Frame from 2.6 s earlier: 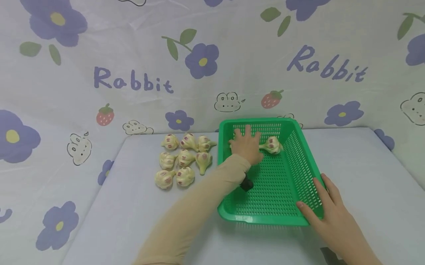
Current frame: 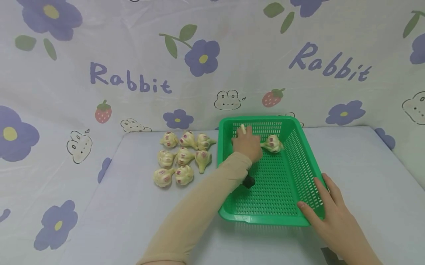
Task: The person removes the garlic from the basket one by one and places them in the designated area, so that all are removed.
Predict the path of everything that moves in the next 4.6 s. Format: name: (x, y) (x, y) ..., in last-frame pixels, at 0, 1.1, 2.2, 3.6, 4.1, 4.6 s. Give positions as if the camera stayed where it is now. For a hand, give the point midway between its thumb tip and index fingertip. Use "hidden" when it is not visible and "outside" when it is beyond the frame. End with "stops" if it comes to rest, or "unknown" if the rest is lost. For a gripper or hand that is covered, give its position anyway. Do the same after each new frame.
white garlic bulb: (244, 138) (249, 136) (220, 144) (198, 172) (199, 174) (199, 175)
left hand: (257, 141) (266, 140) (233, 154) (215, 173) stops

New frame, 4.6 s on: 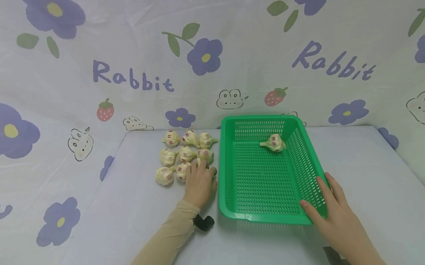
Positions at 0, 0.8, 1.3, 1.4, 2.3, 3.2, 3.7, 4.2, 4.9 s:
left hand: (218, 171) (219, 170) (218, 162) (217, 161) (235, 154) (260, 139) (273, 136) (281, 137) (284, 140)

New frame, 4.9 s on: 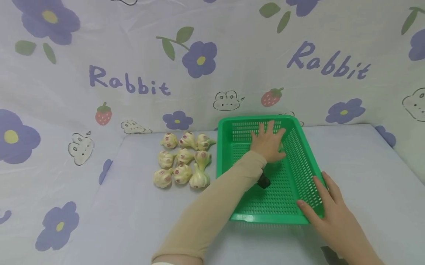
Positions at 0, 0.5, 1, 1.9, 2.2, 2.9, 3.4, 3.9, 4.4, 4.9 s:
white garlic bulb: hidden hidden hidden hidden hidden (274, 138) (267, 133) (239, 133) (207, 146) (186, 163)
left hand: (282, 140) (282, 145) (281, 151) (279, 153) (279, 153) (278, 147) (271, 139) (247, 138) (220, 147) (200, 160)

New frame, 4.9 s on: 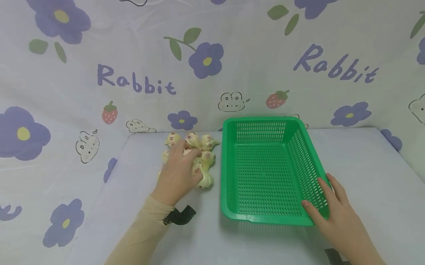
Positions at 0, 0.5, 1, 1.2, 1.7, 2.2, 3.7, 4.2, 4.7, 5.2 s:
white garlic bulb: (190, 162) (171, 179) (164, 189) (164, 190) (164, 193) (165, 197) (160, 198) stops
left hand: (204, 160) (186, 176) (180, 182) (179, 182) (179, 184) (179, 192) (180, 181) (194, 167) (212, 153) unknown

